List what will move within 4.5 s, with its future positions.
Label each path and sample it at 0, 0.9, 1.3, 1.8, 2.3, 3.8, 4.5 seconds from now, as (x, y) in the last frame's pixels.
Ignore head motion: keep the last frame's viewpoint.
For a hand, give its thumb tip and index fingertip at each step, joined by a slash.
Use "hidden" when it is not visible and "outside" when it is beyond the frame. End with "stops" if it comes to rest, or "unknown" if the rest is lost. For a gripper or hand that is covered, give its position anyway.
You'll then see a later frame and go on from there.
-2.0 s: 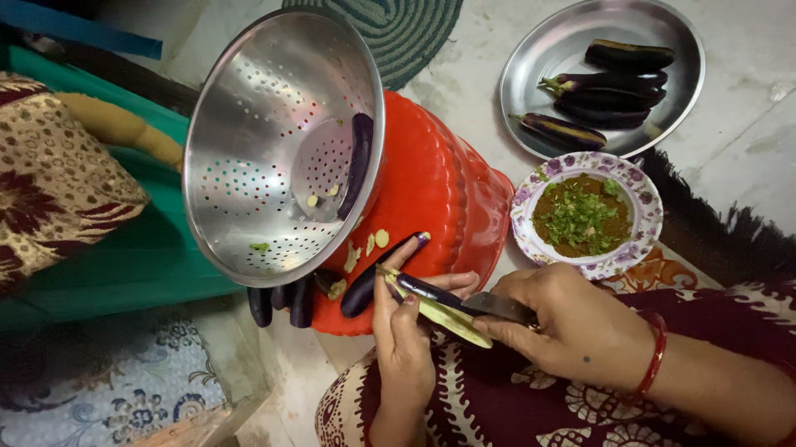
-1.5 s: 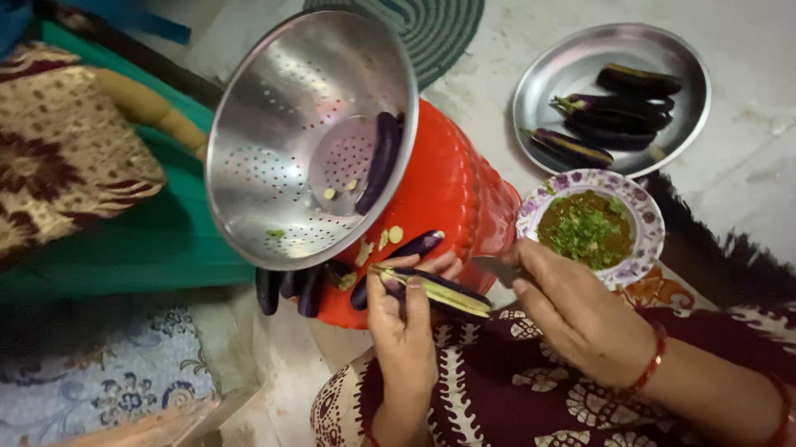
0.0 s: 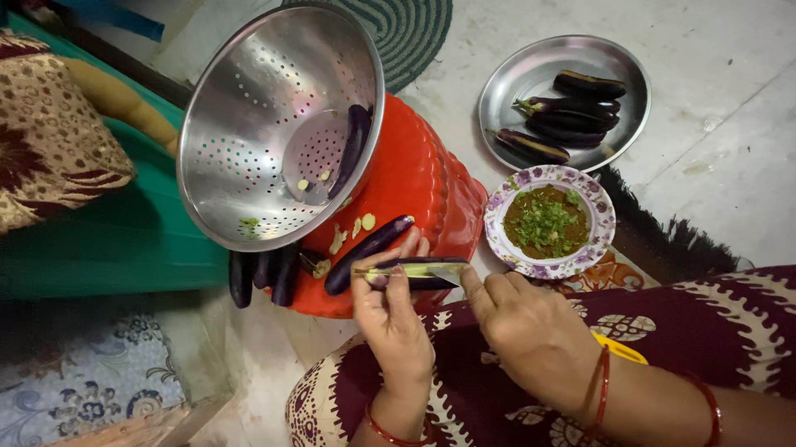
yellow-handled knife: (529, 310) (496, 265) (504, 262) (501, 276) (499, 284) (529, 316) (595, 308)
slender purple eggplant with stem: (417, 272) (430, 284) (435, 287) (431, 296) (431, 298) (425, 281) (420, 280)
left hand: (399, 267)/(400, 255) (407, 272)/(401, 242) (411, 277)/(399, 236) (416, 272)/(380, 223) (411, 270)/(375, 224) (406, 276)/(413, 257) (392, 271)/(392, 251)
right hand: (491, 335)/(465, 263) (458, 284)/(462, 270) (464, 280)/(459, 276) (463, 294)/(469, 299) (461, 300)/(472, 308) (474, 327)/(452, 295) (528, 295)/(507, 279)

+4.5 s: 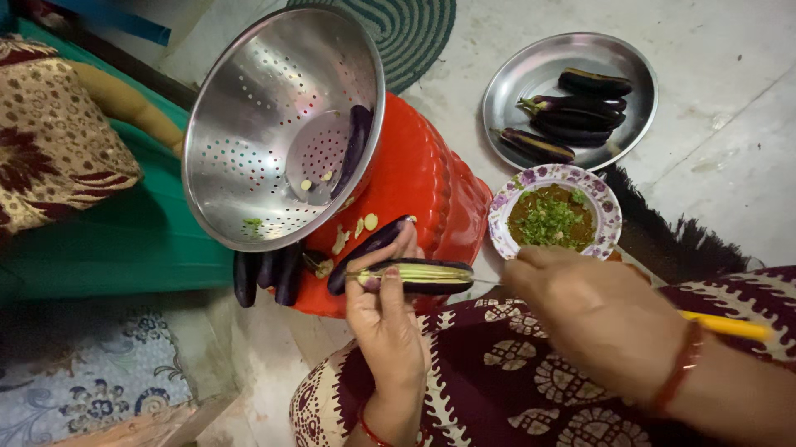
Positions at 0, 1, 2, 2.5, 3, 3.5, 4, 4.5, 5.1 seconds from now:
yellow-handled knife: (597, 304) (507, 273) (524, 254) (555, 323) (527, 319) (564, 311) (608, 331) (531, 284) (539, 295)
slender purple eggplant with stem: (418, 276) (451, 291) (441, 280) (455, 285) (458, 285) (473, 287) (455, 282) (464, 288) (468, 299)
left hand: (389, 267)/(389, 246) (428, 272)/(403, 222) (419, 260)/(401, 213) (425, 263)/(413, 220) (437, 271)/(413, 217) (445, 273)/(421, 217) (427, 265)/(400, 215) (438, 271)/(406, 213) (473, 299)/(437, 210)
right hand: (528, 291)/(507, 274) (477, 302)/(476, 281) (524, 268)/(523, 275) (527, 325)/(510, 294) (502, 322)/(507, 312) (541, 317)/(512, 294) (580, 341)/(549, 306) (499, 318)/(509, 289) (503, 317)/(491, 299)

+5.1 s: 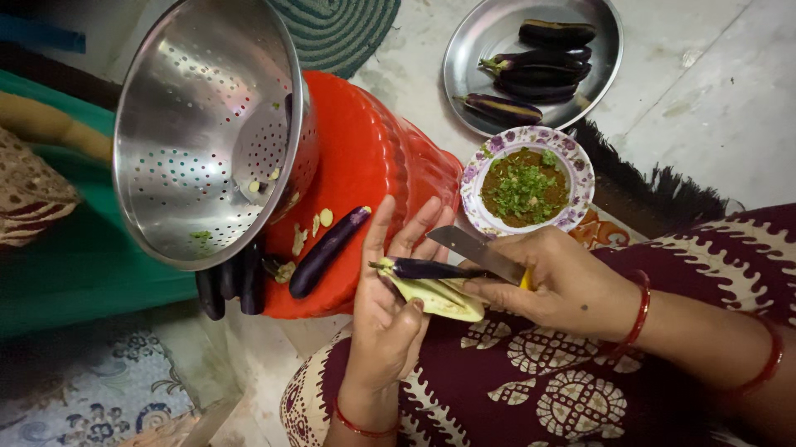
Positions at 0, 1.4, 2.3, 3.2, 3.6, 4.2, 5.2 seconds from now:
yellow-handled knife: (507, 268) (509, 297) (569, 285) (505, 263) (503, 273) (490, 264) (589, 21)
slender purple eggplant with stem: (433, 284) (430, 276) (414, 267) (443, 283) (438, 280) (431, 282) (564, 37)
left hand: (430, 287)/(388, 195) (402, 268)/(399, 216) (391, 256)/(376, 212) (435, 301)/(406, 214) (453, 289)/(410, 208) (429, 285)/(409, 218) (460, 251)/(472, 232)
right hand: (473, 296)/(461, 279) (499, 306)/(478, 277) (543, 315)/(527, 274) (478, 293)/(471, 273) (472, 302)/(473, 278) (461, 315)/(458, 264) (589, 30)/(592, 18)

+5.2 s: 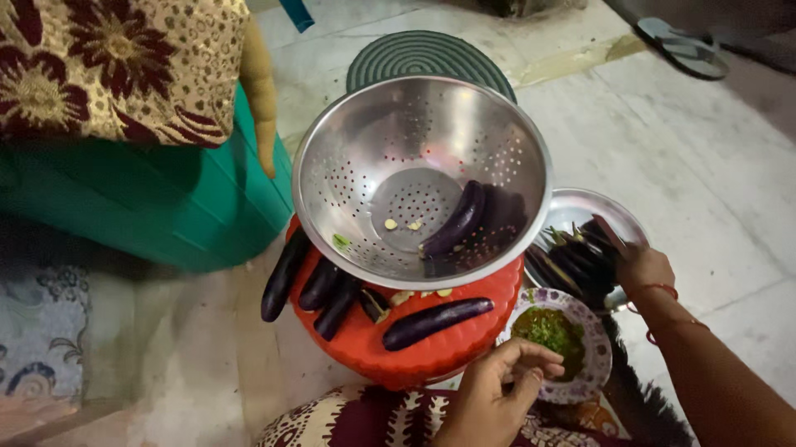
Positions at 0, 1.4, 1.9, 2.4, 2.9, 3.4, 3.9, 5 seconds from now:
yellow-handled knife: (618, 246) (544, 332) (570, 446) (533, 378) (529, 376) (537, 394) (544, 413) (575, 404)
slender purple eggplant with stem: (597, 246) hidden (622, 255) stops
curved purple eggplant: (460, 221) (501, 339) (435, 382) (452, 372) (462, 381) (475, 389) (478, 405) (479, 407)
left hand: (540, 374)/(556, 362) (444, 367)/(494, 338) (394, 378)/(441, 335) (422, 335)/(463, 309) (433, 350)/(467, 313) (469, 383)/(490, 348) (483, 410)/(499, 378) (482, 403)/(496, 375)
right hand: (617, 252)/(620, 245) (488, 399)/(531, 367) (576, 422)/(539, 396) (522, 392)/(510, 365) (498, 387)/(505, 382) (497, 405)/(498, 390) (508, 431)/(503, 391) outside/(524, 432)

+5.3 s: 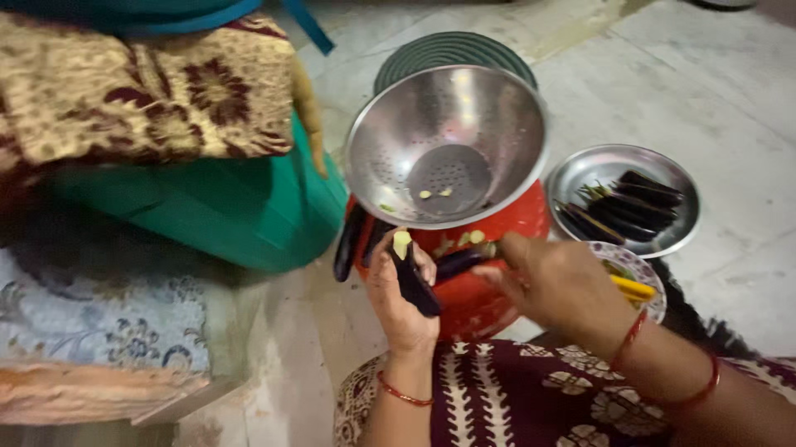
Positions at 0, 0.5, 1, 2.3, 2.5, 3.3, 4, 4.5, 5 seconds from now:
yellow-handled knife: (566, 271) (491, 250) hidden (519, 316) (522, 318) (530, 333) (529, 353) (586, 331) (574, 307)
curved purple eggplant: (413, 278) (329, 292) hidden (432, 293) (434, 295) (427, 297) (425, 287) (459, 265) (445, 263)
left hand: (379, 257)/(399, 231) (313, 265)/(339, 266) (356, 263)/(373, 249) (405, 286)/(419, 239) (406, 288)/(420, 240) (424, 262)/(452, 232) (401, 257)/(422, 222) (471, 272)/(416, 221) (442, 264)/(409, 229)
right hand: (479, 286)/(511, 275) (424, 279)/(403, 270) (434, 269)/(433, 263) (435, 288)/(463, 283) (436, 290)/(461, 286) (436, 359)/(452, 312) (439, 336)/(460, 332) (518, 316)/(510, 292) (519, 307)/(505, 286)

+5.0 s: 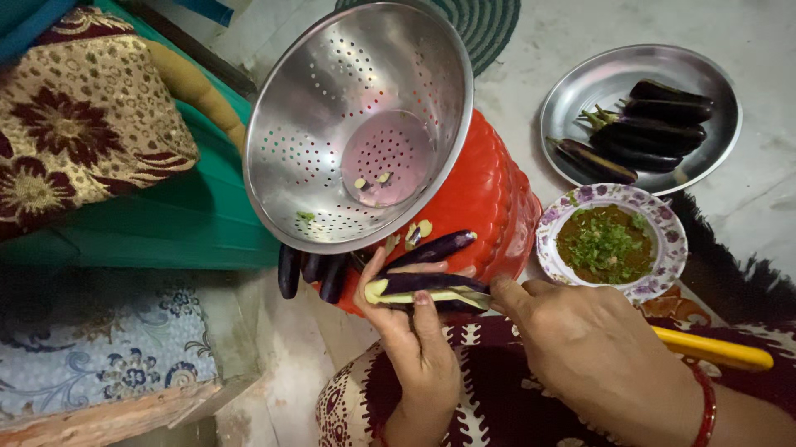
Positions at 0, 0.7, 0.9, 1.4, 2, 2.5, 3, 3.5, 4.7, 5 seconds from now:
yellow-handled knife: (603, 325) (528, 297) (529, 304) (517, 297) (526, 337) (538, 362) (547, 360) (583, 369) (534, 289) (530, 298)
curved purple eggplant: (427, 291) (436, 296) (438, 303) (441, 298) (428, 299) (454, 300) (462, 302) (461, 309) (455, 309) (467, 318)
left hand: (423, 293)/(377, 253) (441, 301)/(401, 247) (440, 306)/(398, 249) (438, 294)/(410, 242) (431, 291)/(413, 265) (464, 301)/(439, 270) (452, 310)/(441, 274) (440, 307)/(436, 277) (441, 300)/(407, 250) (449, 310)/(407, 248)
right hand: (531, 328)/(512, 300) (493, 312)/(496, 308) (492, 319)/(491, 312) (481, 313)/(495, 331) (509, 347)/(472, 297) (501, 361)/(475, 298) (506, 365)/(477, 291) (538, 367)/(499, 288) (489, 323)/(485, 310) (492, 315)/(492, 313)

